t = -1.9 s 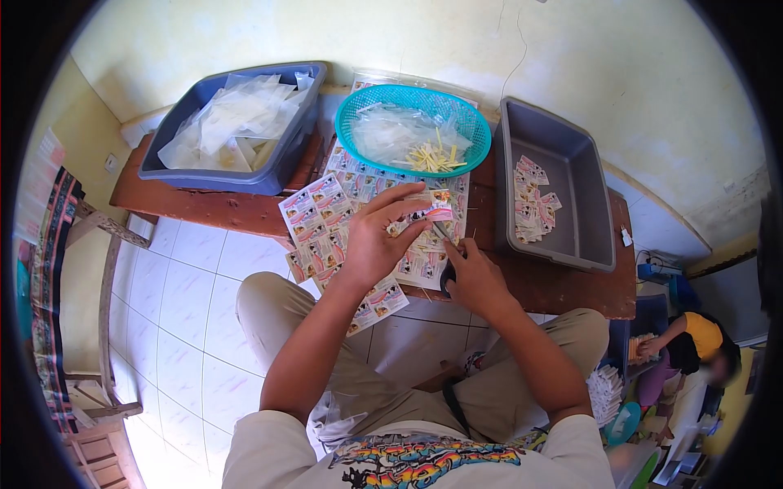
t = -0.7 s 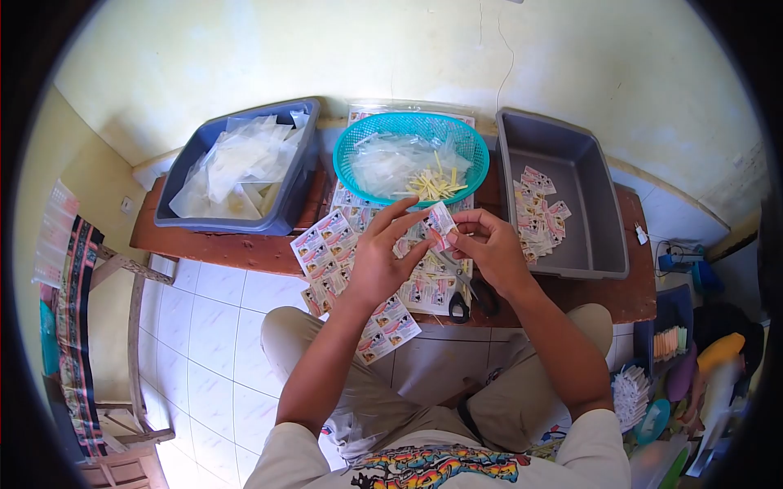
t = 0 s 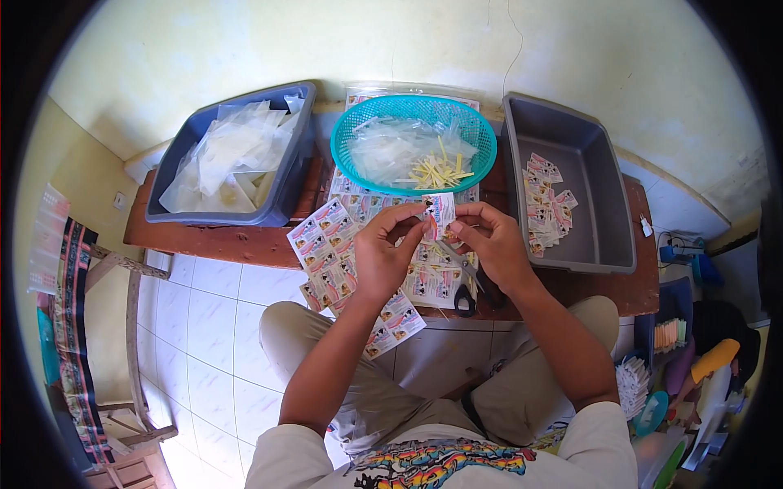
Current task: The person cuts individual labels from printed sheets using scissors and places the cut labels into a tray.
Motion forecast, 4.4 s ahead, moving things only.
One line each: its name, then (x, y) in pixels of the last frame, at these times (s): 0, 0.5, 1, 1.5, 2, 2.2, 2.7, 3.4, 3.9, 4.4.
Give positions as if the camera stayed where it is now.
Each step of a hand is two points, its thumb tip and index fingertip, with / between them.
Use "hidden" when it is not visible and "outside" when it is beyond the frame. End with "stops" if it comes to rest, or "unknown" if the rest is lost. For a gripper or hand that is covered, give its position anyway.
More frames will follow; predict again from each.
small stack of cut labels: (439, 215) (444, 221) (442, 230) (440, 229) (445, 228) (439, 225) (423, 206) (424, 205) (431, 209) (434, 211)
left hand: (424, 227)/(422, 207) (429, 226)/(425, 212) (429, 235)/(424, 221) (425, 233)/(422, 220) (431, 233)/(427, 220) (426, 231)/(423, 217) (410, 214)/(403, 200) (412, 213)/(404, 200) (419, 216)/(412, 204) (422, 218)/(415, 206)
right hand: (451, 227)/(451, 216) (455, 233)/(456, 221) (460, 247)/(460, 229) (471, 302)/(476, 265) (478, 296)/(472, 257) (475, 302)/(471, 258) (462, 316)/(470, 255) (454, 310)/(457, 249) (453, 305)/(459, 243) (454, 302)/(458, 242)

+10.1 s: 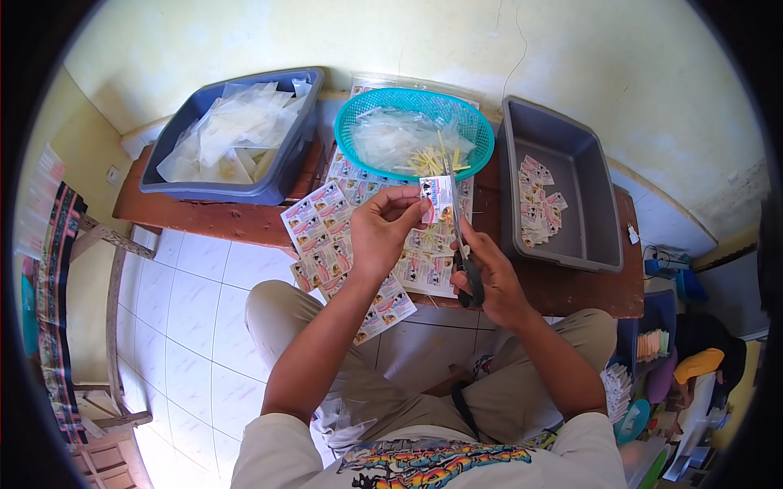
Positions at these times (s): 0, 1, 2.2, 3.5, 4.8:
black-handled scissors: (460, 243) (460, 242) (458, 255) (458, 278) (458, 278)
small stack of cut labels: (437, 199) (438, 200) (435, 202) (518, 235) (547, 183)
left hand: (424, 203)/(419, 191) (427, 204)/(421, 194) (423, 205)/(418, 194) (505, 223)/(510, 212) (537, 179)/(536, 167)
right hand: (452, 278)/(459, 219) (445, 278)/(458, 219) (461, 286)/(455, 243) (535, 242)/(527, 221) (558, 189)/(555, 183)

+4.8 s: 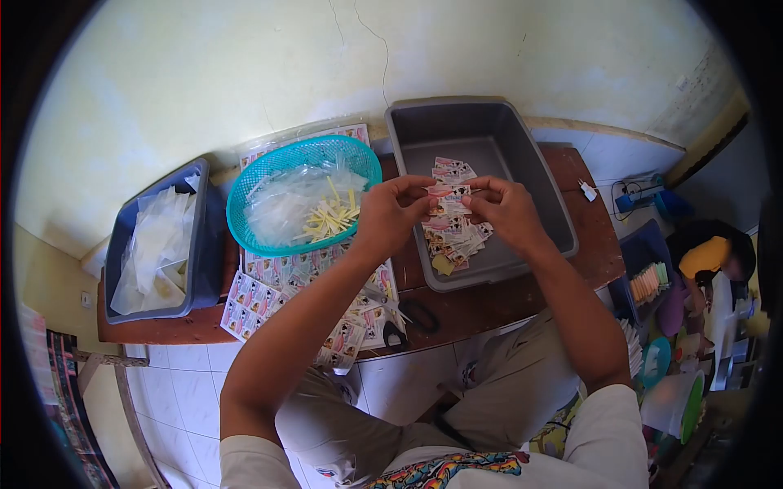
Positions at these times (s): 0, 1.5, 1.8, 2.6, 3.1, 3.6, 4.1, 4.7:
strip of printed labels: hidden hidden hidden (310, 335) (299, 319) (304, 318) (310, 320) (327, 325)
left hand: (433, 201)/(431, 184) (442, 207)/(439, 195) (416, 210)/(414, 196) (292, 291)/(283, 273) (309, 323)/(287, 296) (309, 328)/(296, 303) (315, 339)/(304, 310) (333, 337)/(325, 313)
right hand: (464, 199)/(462, 190) (472, 214)/(477, 194) (434, 227)/(432, 195) (334, 315)/(321, 287) (327, 322)/(315, 300) (333, 324)/(323, 300) (347, 315)/(336, 286) (385, 338)/(379, 291)

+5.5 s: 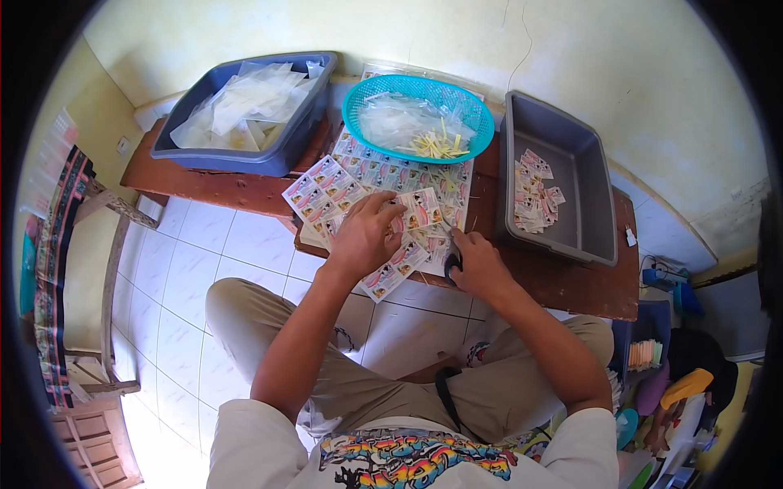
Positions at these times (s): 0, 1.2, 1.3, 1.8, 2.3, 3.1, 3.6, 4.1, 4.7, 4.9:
strip of printed labels: (404, 213) (416, 189) (415, 188) (414, 190) (415, 192) (413, 194) stops
left hand: (396, 232)/(401, 208) (410, 213)/(415, 186) (410, 213)/(415, 187) (411, 216)/(417, 190) stops
right hand: (456, 269)/(459, 231) (450, 276)/(450, 226) (447, 273)/(450, 221) stops

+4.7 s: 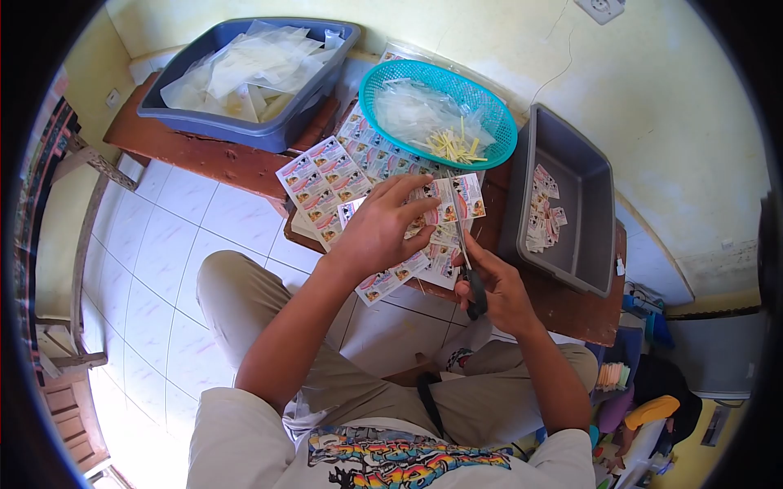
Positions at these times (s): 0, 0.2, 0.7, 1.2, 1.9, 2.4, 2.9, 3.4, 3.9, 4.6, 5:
black-handled scissors: (466, 259) (466, 259) (468, 256) (467, 256) (467, 255) (465, 254) (465, 255) (462, 253) (441, 244) (432, 251) (438, 271)
strip of printed labels: (429, 203) (428, 203) (431, 209) (429, 211) (430, 212) (430, 211) (429, 211) (411, 210) (394, 218) (394, 233) (390, 229)
left hand: (427, 227)/(437, 201) (426, 227)/(436, 202) (428, 234)/(440, 210) (428, 232)/(439, 209) (428, 236)/(442, 212) (428, 235)/(442, 212) (428, 235)/(441, 212) (419, 230)/(430, 207) (405, 227)/(412, 209) (420, 252)/(421, 225) (434, 232)/(441, 213)
right hand: (453, 290)/(461, 232) (454, 290)/(461, 232) (454, 287)/(463, 231) (453, 287)/(463, 231) (453, 281)/(463, 229) (452, 280)/(463, 227) (450, 279)/(461, 228) (450, 273)/(461, 227) (443, 285)/(444, 242) (436, 277)/(434, 244) (450, 237)/(464, 223)

